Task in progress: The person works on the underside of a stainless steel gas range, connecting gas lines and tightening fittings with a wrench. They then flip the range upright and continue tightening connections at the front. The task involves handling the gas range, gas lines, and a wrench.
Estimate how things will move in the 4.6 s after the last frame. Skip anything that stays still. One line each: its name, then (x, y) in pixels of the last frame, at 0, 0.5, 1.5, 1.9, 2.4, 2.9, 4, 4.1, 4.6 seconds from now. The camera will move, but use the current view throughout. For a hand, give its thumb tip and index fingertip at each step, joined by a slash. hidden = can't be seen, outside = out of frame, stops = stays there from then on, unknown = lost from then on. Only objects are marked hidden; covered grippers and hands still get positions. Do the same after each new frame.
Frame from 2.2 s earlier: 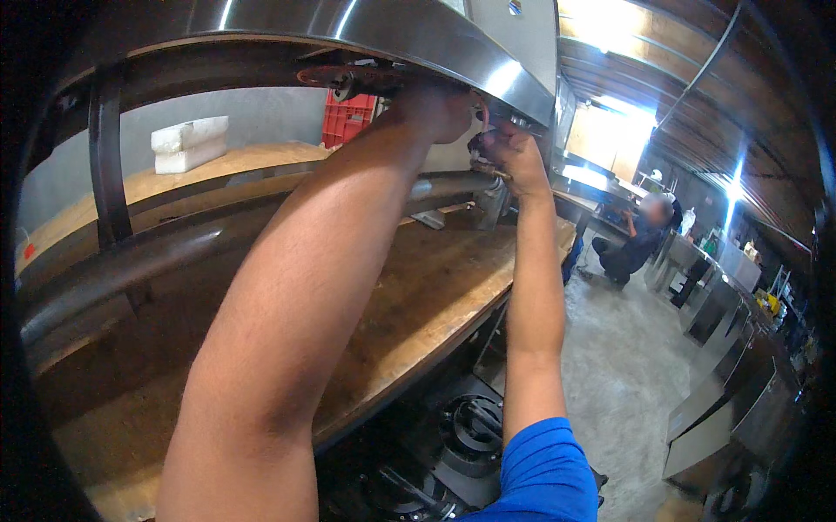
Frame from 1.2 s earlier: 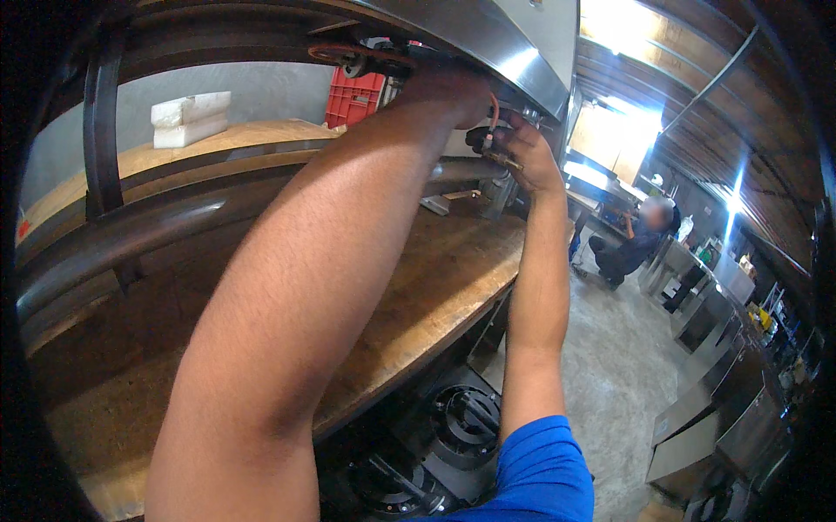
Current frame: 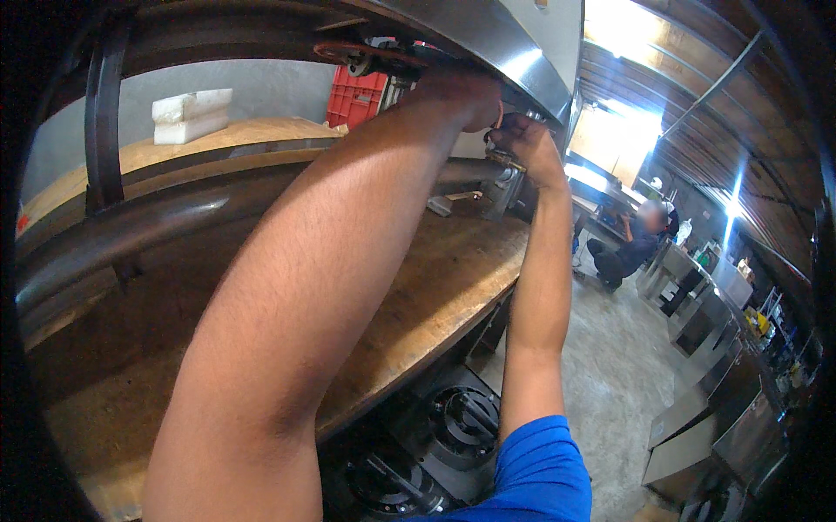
right hand: (490, 136)/(492, 127) (494, 136)/(491, 127) (495, 138)/(494, 126) (491, 138)/(493, 126) (491, 137)/(491, 130) (495, 138)/(492, 125) (494, 141)/(493, 139) (491, 141)/(496, 137) (530, 140)/(529, 138)

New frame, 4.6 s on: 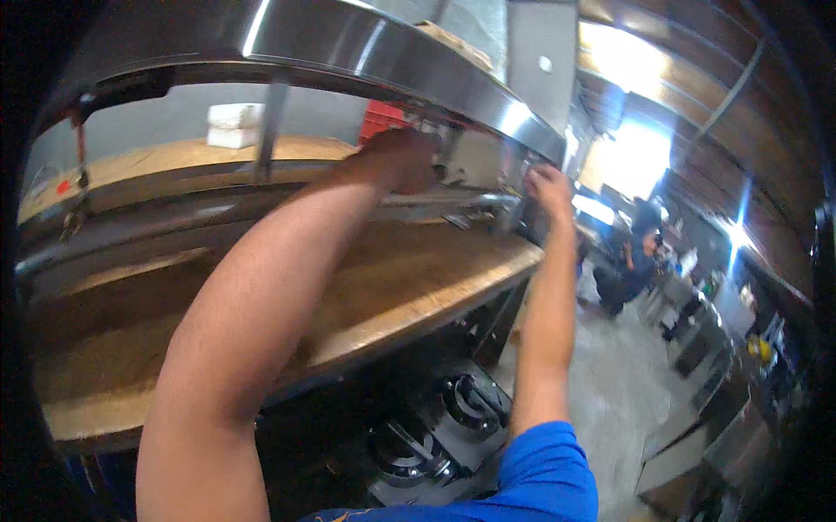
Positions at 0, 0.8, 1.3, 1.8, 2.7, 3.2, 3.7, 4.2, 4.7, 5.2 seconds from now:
left hand: (428, 175)/(432, 150) (270, 233)/(278, 173) (274, 233)/(278, 175) (272, 230)/(276, 175) (286, 238)/(287, 177) (303, 240)/(300, 175) unknown
right hand: (530, 174)/(530, 172) (701, 211)/(681, 192) (500, 175)/(507, 181) (500, 170)/(496, 170) (509, 170)/(515, 169) (510, 170)/(511, 165) unknown

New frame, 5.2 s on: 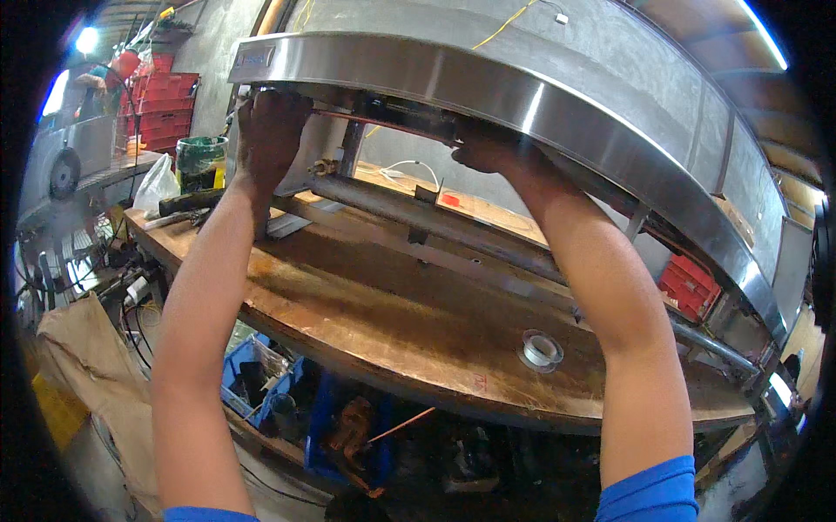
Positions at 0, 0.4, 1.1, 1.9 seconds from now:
copper gas tube: (379, 123) (385, 114) (377, 107) (331, 100)
left hand: (295, 117)/(303, 104) (303, 106)/(306, 90) (307, 98)/(305, 88) (296, 100)/(305, 90)
right hand: (457, 147)/(447, 122) (481, 131)/(466, 113) (469, 131)/(461, 121) (339, 114)/(335, 98)

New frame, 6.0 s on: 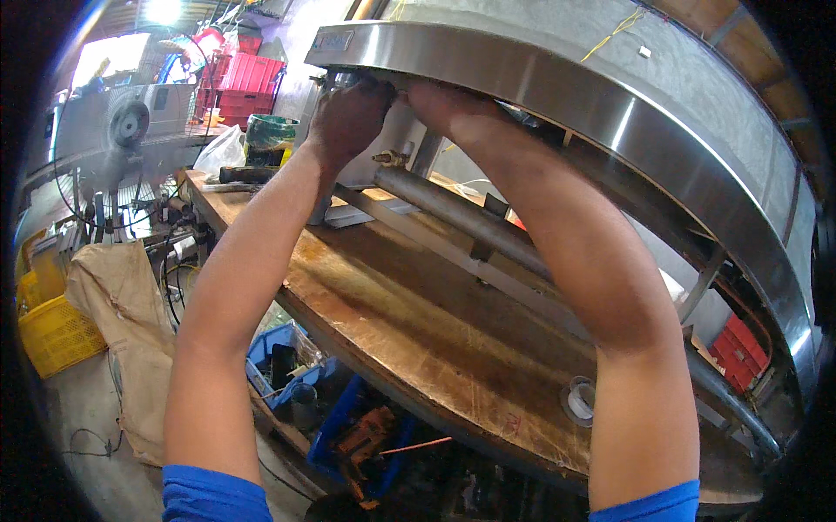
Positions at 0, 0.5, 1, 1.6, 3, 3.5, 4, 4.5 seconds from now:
copper gas tube: (400, 94) (398, 89) (419, 103) (433, 108) (459, 112) (470, 114) (476, 107) (469, 99)
left hand: (379, 100)/(383, 97) (384, 99)/(383, 95) (401, 111)/(400, 119) (407, 101)/(407, 99) (412, 90)/(409, 93) (435, 97)/(437, 102) (435, 98)/(433, 102) (408, 121)/(411, 102)

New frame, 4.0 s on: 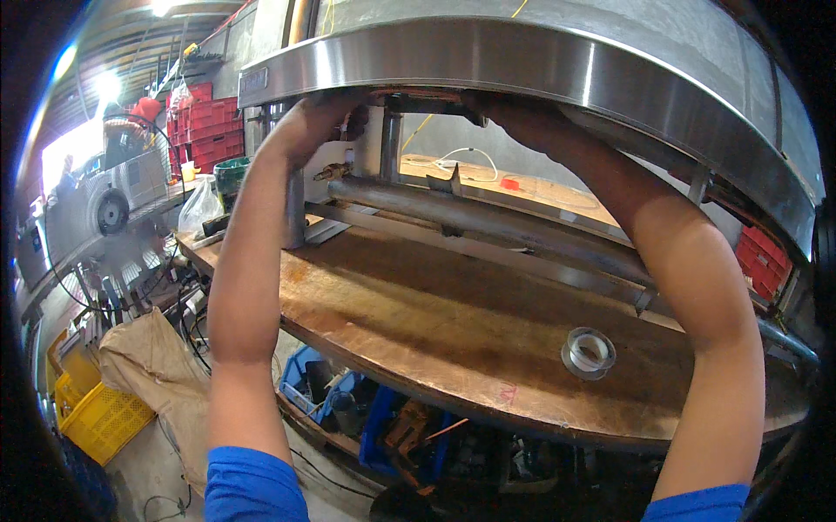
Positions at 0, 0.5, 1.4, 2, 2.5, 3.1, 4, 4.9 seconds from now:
copper gas tube: (405, 91) (394, 87) (406, 97) (433, 93) (443, 91) (440, 88) (426, 98) (417, 95)
left hand: (362, 98)/(365, 100) (343, 129)/(344, 108) (347, 135)/(352, 121) (390, 88)/(391, 105) (383, 90)/(381, 106) (383, 88)/(383, 106) (451, 154)/(452, 138) (488, 117)/(492, 104)
right hand: (460, 97)/(475, 109) (456, 96)/(472, 104) (466, 118)/(476, 115) (495, 114)/(488, 94) (499, 103)/(493, 87) (504, 103)/(497, 86) (510, 107)/(503, 87) (486, 104)/(482, 80)

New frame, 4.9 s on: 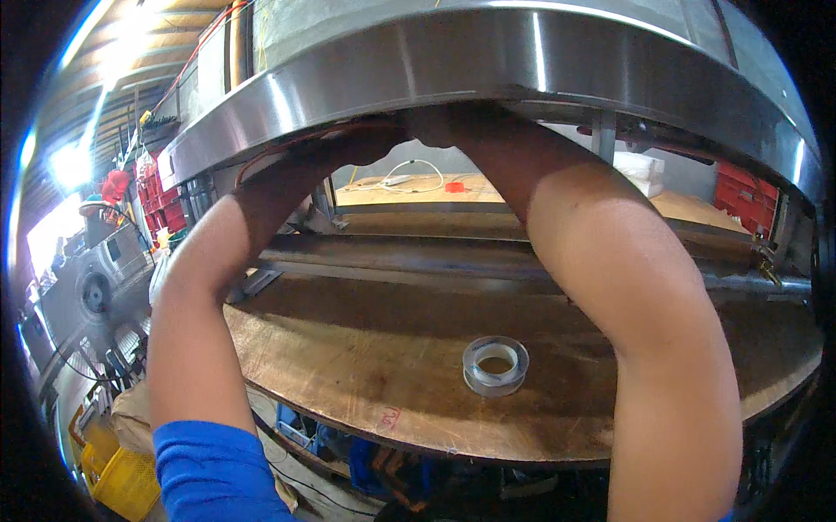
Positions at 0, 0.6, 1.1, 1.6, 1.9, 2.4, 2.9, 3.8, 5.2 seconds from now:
copper gas tube: (307, 136) (278, 144) (289, 143) (284, 143) (290, 140) (295, 141) (294, 141) (285, 146) (250, 158)
left hand: (392, 131)/(397, 117) (394, 134)/(398, 126) (236, 165)/(245, 169) (248, 171)/(259, 179) (273, 146)/(282, 156) (268, 147)/(270, 151) (258, 149)/(262, 154) (253, 153)/(253, 165) (254, 199)/(253, 167)
right hand: (354, 127)/(352, 104) (354, 124)/(352, 101) (335, 131)/(346, 127) (338, 128)/(356, 132) (333, 128)/(352, 129) (333, 133)/(361, 135) (333, 137)/(370, 145) (337, 159)/(343, 140) (254, 161)/(258, 154)

